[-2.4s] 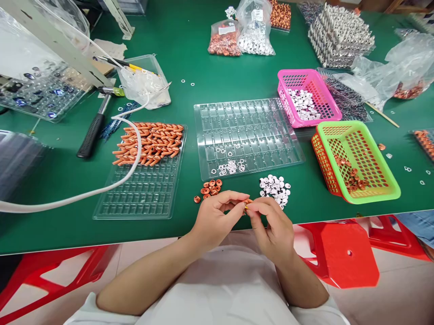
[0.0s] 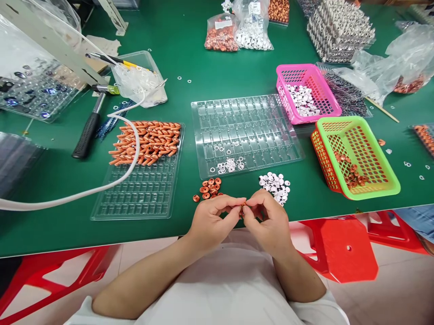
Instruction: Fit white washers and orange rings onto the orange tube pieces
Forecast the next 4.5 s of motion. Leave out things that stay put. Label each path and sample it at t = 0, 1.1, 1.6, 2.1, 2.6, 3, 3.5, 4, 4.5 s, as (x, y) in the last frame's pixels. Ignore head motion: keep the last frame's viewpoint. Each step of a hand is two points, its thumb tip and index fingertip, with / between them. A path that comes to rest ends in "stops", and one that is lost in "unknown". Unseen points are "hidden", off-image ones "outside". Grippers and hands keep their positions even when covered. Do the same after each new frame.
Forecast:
orange tube piece with ring: (243, 207) (241, 206) (247, 206) (254, 206) stops
right hand: (247, 209)/(249, 210) (246, 210)/(252, 214) (247, 209)/(258, 209) (256, 207)/(259, 209) (251, 219)/(256, 206) (256, 212)/(255, 210) (257, 210)/(254, 204) stops

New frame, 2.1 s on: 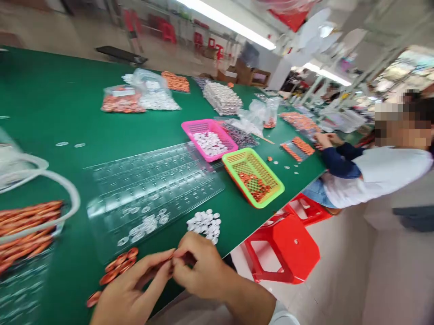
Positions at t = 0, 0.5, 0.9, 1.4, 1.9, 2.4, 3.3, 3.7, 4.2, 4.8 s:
orange tube piece with ring: (172, 262) (162, 263) (167, 261) (170, 258) (170, 259) (171, 259) (169, 260) (168, 269) (169, 273) (168, 273)
left hand: (174, 264)/(178, 254) (160, 258)/(163, 255) (163, 259)/(168, 252) (165, 260)/(171, 252) (164, 262)/(171, 253) (166, 260)/(172, 253) (165, 267)/(167, 264) (161, 277)/(169, 271) (155, 286)/(169, 277) (156, 284)/(168, 277)
right hand: (177, 262)/(179, 262) (169, 282)/(165, 265) (176, 268)/(170, 268) (179, 265)/(171, 260) (180, 266)/(167, 258) (178, 265)/(169, 258) (176, 266)/(173, 260) (177, 271)/(171, 262) stops

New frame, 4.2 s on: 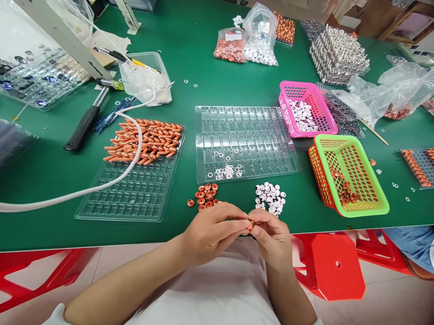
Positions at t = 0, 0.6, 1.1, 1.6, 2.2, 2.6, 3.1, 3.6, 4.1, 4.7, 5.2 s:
left hand: (242, 228)/(256, 230) (241, 226)/(254, 229) (240, 228)/(252, 229) (239, 228)/(250, 228) (237, 227)/(248, 229) (237, 228)/(247, 230) (234, 227)/(248, 228) (234, 231)/(248, 233) (243, 227)/(243, 227) (246, 224)/(249, 222) (246, 224)/(251, 222)

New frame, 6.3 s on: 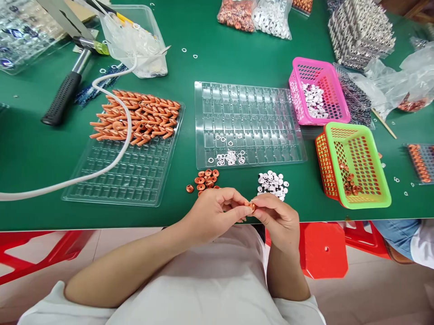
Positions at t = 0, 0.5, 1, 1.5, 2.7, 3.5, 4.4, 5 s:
orange tube piece with ring: (252, 207) (252, 208) (249, 207) (249, 207) (251, 202) (251, 199) (250, 196) (249, 195)
left hand: (252, 210)/(250, 212) (253, 210)/(252, 214) (251, 211)/(251, 214) (248, 210)/(252, 213) (256, 202)/(248, 202) (255, 200)/(248, 201) stops
right hand: (255, 212)/(256, 204) (253, 215)/(258, 207) (252, 214)/(256, 207) (251, 212)/(254, 205) (255, 206)/(255, 198) stops

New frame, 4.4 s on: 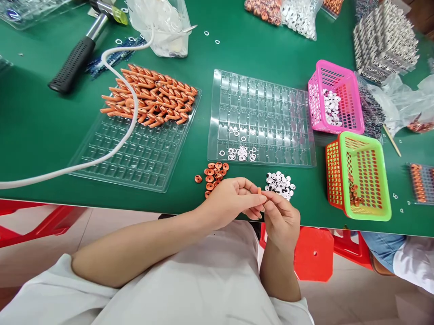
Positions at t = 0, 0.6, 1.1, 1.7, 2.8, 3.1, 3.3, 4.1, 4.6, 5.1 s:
orange tube piece with ring: (260, 194) (260, 193) (259, 194) (259, 196) (260, 201) (260, 199) (259, 198) (259, 197) (261, 202) (258, 207)
left hand: (268, 197)/(261, 197) (268, 197)/(260, 198) (271, 199)/(260, 199) (269, 202)/(259, 203) (264, 207)/(260, 207) (262, 204)/(258, 205) (263, 203)/(259, 204) (266, 203)/(259, 205) (265, 207)/(261, 206) (262, 214)/(259, 211)
right hand: (267, 203)/(265, 193) (265, 204)/(264, 194) (263, 205)/(264, 196) (260, 208)/(263, 200) (260, 212)/(264, 206) (259, 211)/(263, 205) (259, 210)/(263, 204) (259, 209)/(263, 202) (257, 215)/(264, 210) (258, 216)/(260, 210)

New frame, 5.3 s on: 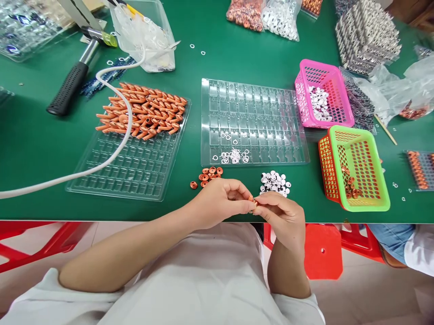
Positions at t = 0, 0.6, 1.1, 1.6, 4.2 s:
orange tube piece with ring: (254, 202) (253, 197) (254, 201) (253, 205) (265, 196)
left hand: (257, 206)/(253, 205) (255, 201)/(256, 200) (255, 204)/(254, 206) (252, 208)/(252, 210) (277, 206)/(263, 201)

